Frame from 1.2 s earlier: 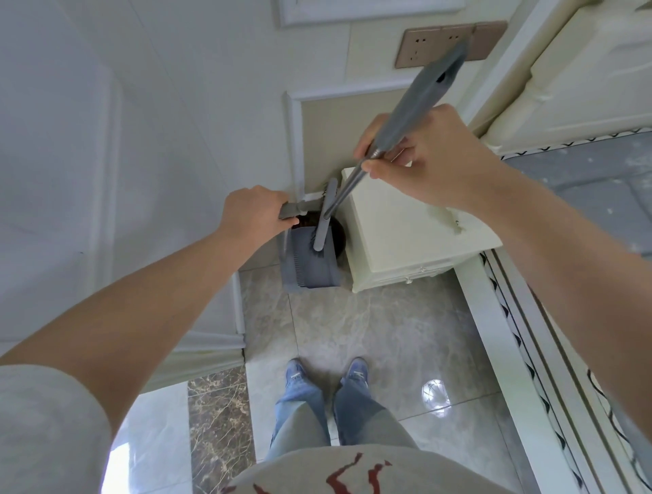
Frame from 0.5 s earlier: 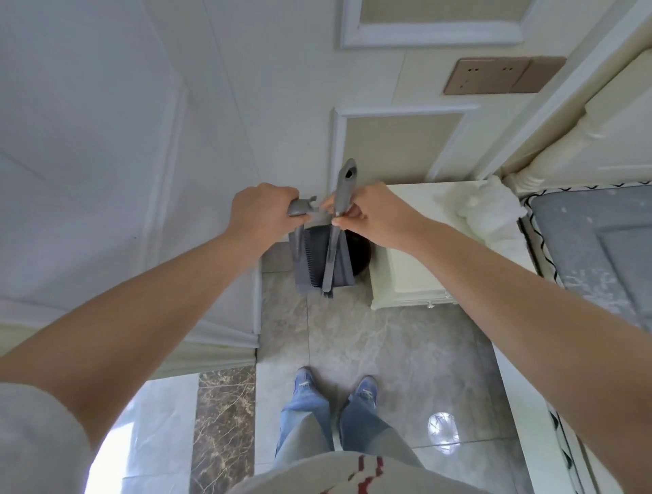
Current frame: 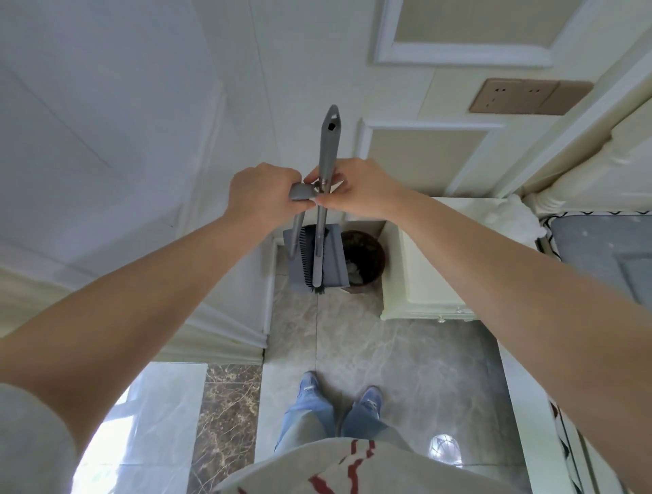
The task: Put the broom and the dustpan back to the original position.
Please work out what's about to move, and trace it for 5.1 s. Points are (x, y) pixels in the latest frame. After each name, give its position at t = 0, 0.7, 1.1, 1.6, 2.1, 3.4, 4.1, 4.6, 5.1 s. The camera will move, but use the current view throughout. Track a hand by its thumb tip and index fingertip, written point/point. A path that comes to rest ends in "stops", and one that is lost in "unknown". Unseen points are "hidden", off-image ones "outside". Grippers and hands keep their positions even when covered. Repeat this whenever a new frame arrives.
gray long-handled broom: (322, 219) (292, 217) (272, 224) (279, 221) (297, 205) (287, 207) (291, 208) (282, 213) (281, 215)
gray long-handled dustpan: (314, 259) (284, 268) (262, 265) (272, 255) (292, 230) (284, 218) (287, 221) (286, 226) (281, 234)
left hand: (316, 199)/(290, 198) (283, 192)/(262, 189) (272, 203)/(248, 203) (278, 204)/(258, 203) (282, 188)/(276, 188) (259, 194)/(264, 191) (268, 203)/(270, 199) (248, 206)/(256, 202) (263, 218)/(265, 212)
right hand: (318, 198)/(307, 183) (281, 198)/(277, 176) (272, 207)/(269, 197) (279, 204)/(277, 199) (298, 193)/(297, 189) (289, 200)/(282, 196) (294, 202)/(287, 197) (303, 207)/(297, 200) (272, 210)/(270, 202)

